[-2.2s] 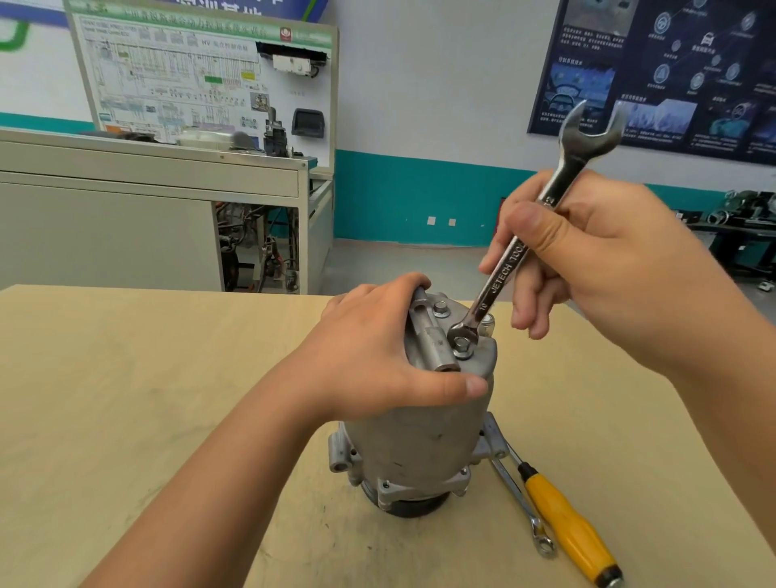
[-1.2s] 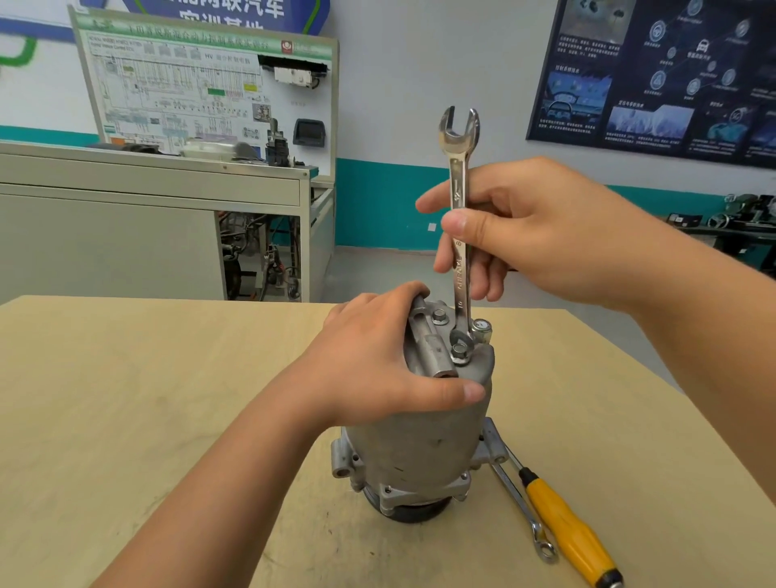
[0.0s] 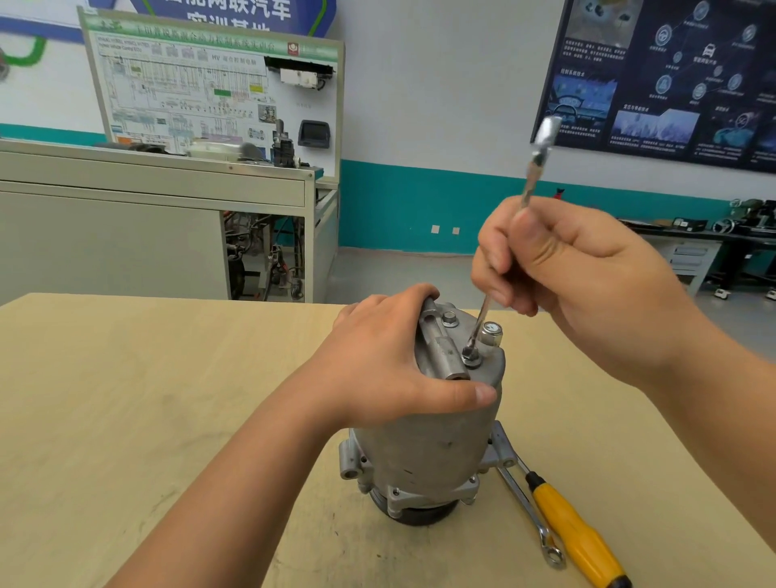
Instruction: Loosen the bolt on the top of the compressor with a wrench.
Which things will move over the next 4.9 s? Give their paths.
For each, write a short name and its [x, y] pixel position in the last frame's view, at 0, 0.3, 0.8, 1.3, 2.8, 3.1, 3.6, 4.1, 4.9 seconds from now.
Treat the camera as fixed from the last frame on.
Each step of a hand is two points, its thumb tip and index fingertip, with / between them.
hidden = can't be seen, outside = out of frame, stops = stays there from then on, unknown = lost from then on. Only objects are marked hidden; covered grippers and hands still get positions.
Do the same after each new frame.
silver open-end wrench: [509, 240] [556, 248] [551, 252] [540, 254] [535, 253] [546, 254] [535, 252] [520, 244] [467, 239]
right hand: [506, 204]/[495, 271] [602, 180]/[541, 267] [591, 189]/[540, 256] [547, 206]/[501, 266] [524, 200]/[493, 268] [541, 190]/[508, 264] [536, 192]/[506, 227] [497, 199]/[496, 226] [442, 201]/[419, 226]

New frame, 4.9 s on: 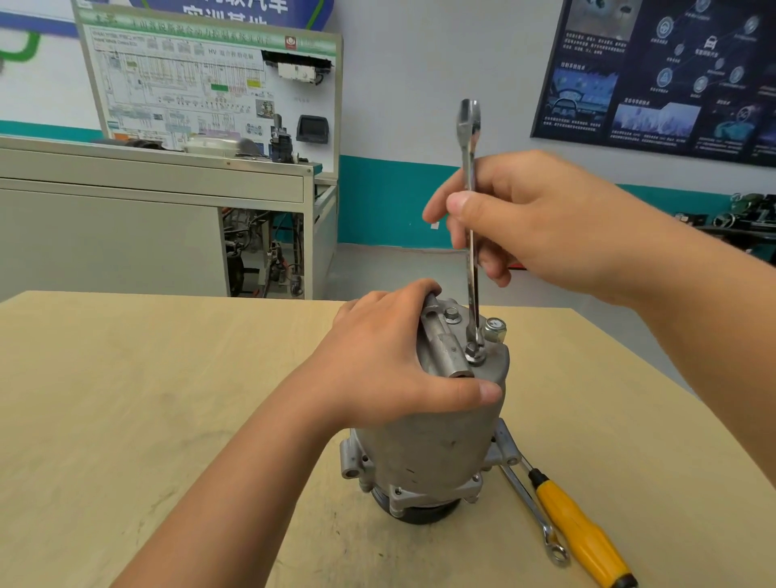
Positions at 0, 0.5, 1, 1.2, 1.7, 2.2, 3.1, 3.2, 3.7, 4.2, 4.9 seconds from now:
silver open-end wrench: [470, 233] [474, 237] [571, 248] [575, 257] [480, 233] [527, 202] [475, 233] [475, 232] [472, 231] [501, 233] [550, 233]
right hand: [444, 194]/[421, 220] [453, 214]/[444, 242] [581, 200]/[534, 257] [601, 201]/[539, 222] [465, 164]/[466, 199] [507, 133]/[504, 190] [450, 166]/[447, 219] [446, 165]/[443, 222] [437, 169]/[434, 229] [508, 182]/[476, 254] [583, 143]/[534, 204]

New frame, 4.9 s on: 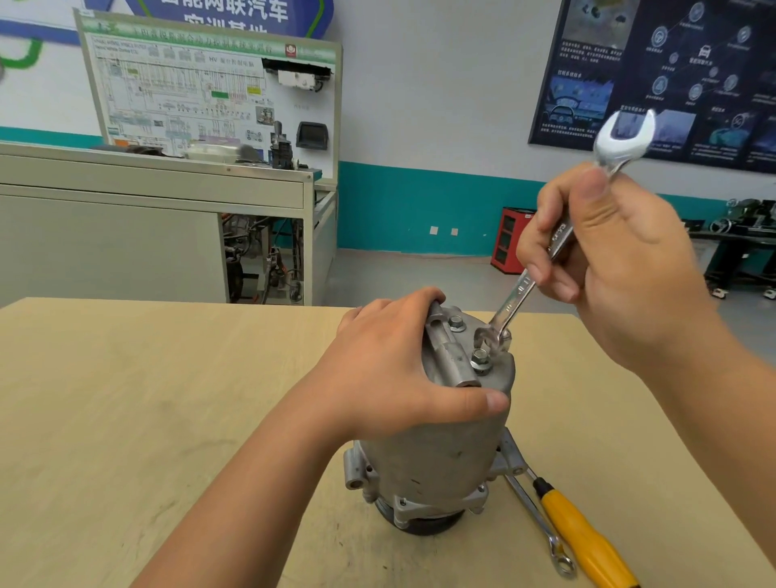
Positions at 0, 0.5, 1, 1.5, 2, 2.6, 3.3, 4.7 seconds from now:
silver open-end wrench: [558, 242] [540, 246] [535, 248] [505, 239] [528, 235] [539, 238] [532, 245] [486, 241]
right hand: [591, 154]/[541, 214] [553, 173]/[520, 232] [536, 169]/[507, 241] [482, 184]/[482, 224] [526, 173]/[511, 217] [547, 175]/[526, 218] [534, 182]/[513, 228] [466, 194]/[462, 259]

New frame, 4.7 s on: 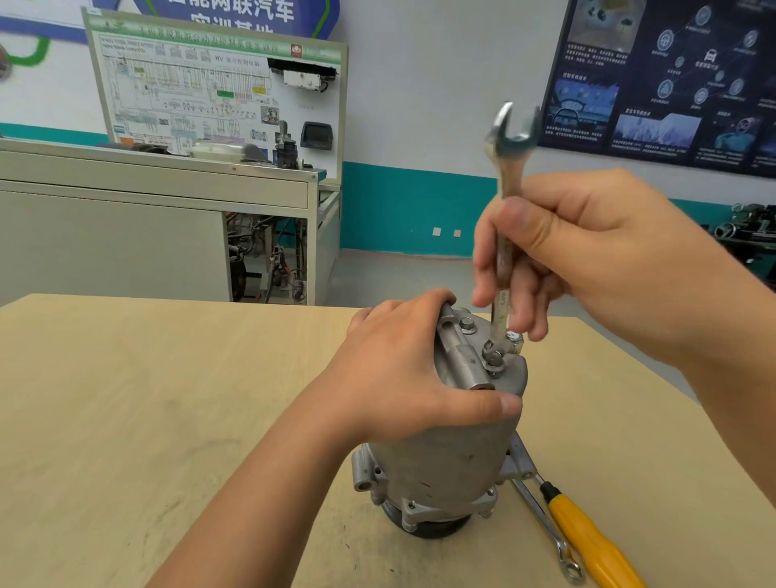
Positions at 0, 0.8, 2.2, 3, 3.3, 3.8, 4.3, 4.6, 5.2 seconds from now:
silver open-end wrench: [504, 242] [547, 245] [556, 243] [494, 240] [510, 240] [584, 236] [547, 243] [547, 240] [558, 237]
right hand: [486, 195]/[479, 260] [570, 181]/[519, 245] [563, 195]/[505, 241] [480, 193]/[447, 253] [508, 201]/[492, 279] [579, 207]/[543, 279] [515, 224]/[499, 295] [517, 225]/[500, 297] [533, 218]/[483, 260]

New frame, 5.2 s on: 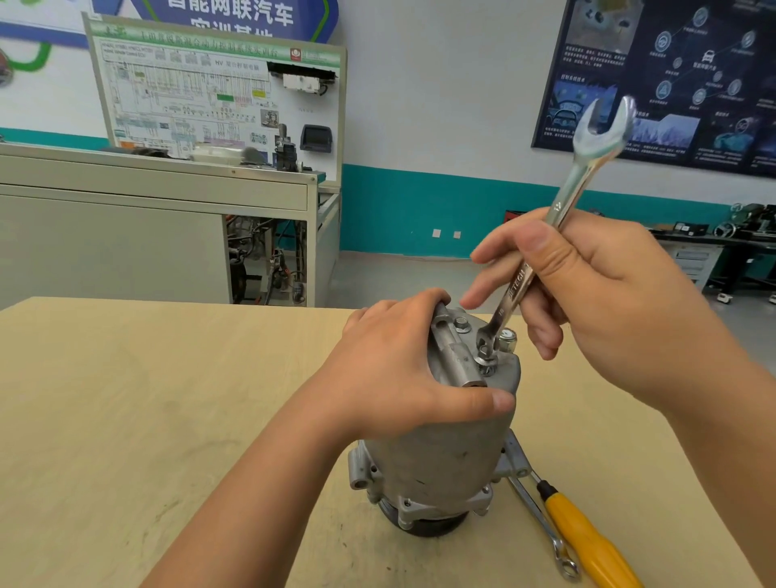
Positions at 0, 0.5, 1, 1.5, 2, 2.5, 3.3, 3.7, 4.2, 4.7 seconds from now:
silver open-end wrench: [546, 236] [517, 239] [487, 240] [557, 241] [516, 230] [512, 227] [608, 196] [540, 335] [520, 355] [524, 356]
silver hex bolt: [486, 358] [484, 357] [486, 356] [486, 354] [493, 351] [501, 336] [441, 284] [277, 460] [271, 470] [278, 453]
left hand: [514, 399]/[463, 296] [514, 402]/[462, 295] [519, 398]/[463, 318] [517, 403]/[462, 294] [516, 394]/[491, 309] [531, 360]/[500, 344] [440, 273]/[434, 292] [274, 422]/[267, 454] [272, 428]/[252, 447] [334, 343]/[329, 349]
right hand: [521, 218]/[474, 259] [519, 190]/[485, 264] [474, 228]/[451, 283] [528, 221]/[497, 243] [516, 194]/[503, 272] [507, 184]/[480, 260] [591, 172]/[550, 208] [503, 302]/[477, 316] [482, 326]/[473, 343] [489, 318]/[472, 339]

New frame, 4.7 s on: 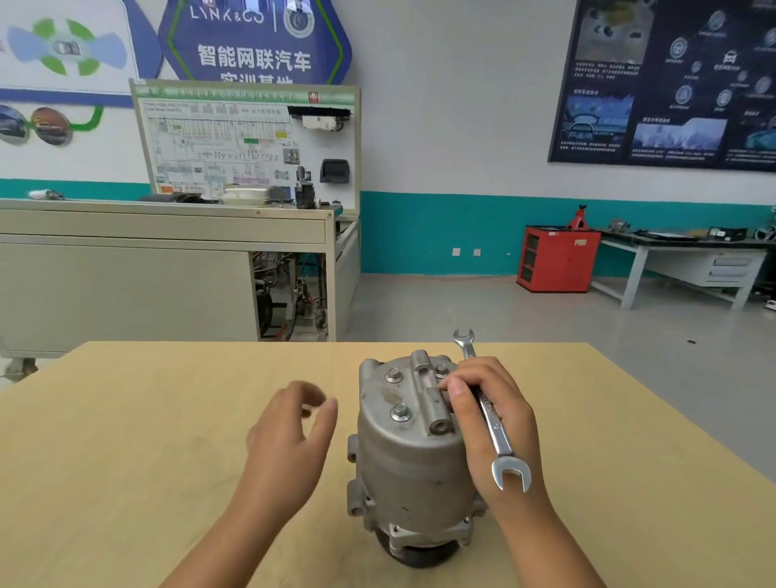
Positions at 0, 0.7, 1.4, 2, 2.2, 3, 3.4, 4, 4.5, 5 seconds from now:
silver open-end wrench: [485, 407] [525, 303] [480, 291] [474, 298] [473, 297] [453, 293] [453, 290] [431, 292] [480, 299] [456, 294]
silver hex bolt: [287, 489] [291, 460] [291, 460] [291, 460] hidden hidden hidden hidden hidden hidden
left hand: [330, 392]/[326, 397] [454, 418]/[425, 333] [455, 422]/[425, 335] [456, 423]/[426, 337] [448, 398]/[431, 341] [438, 297]/[449, 331] [445, 349]/[449, 333] [442, 348]/[443, 339] [452, 348]/[454, 348] [447, 340]/[462, 344]
right hand: [453, 374]/[442, 391] [492, 300]/[489, 304] [460, 289]/[451, 297] [453, 294]/[448, 309] [454, 294]/[447, 308] [443, 269]/[433, 304] [436, 289]/[422, 300] [419, 291]/[420, 301] [474, 289]/[447, 317] [441, 294]/[440, 294]

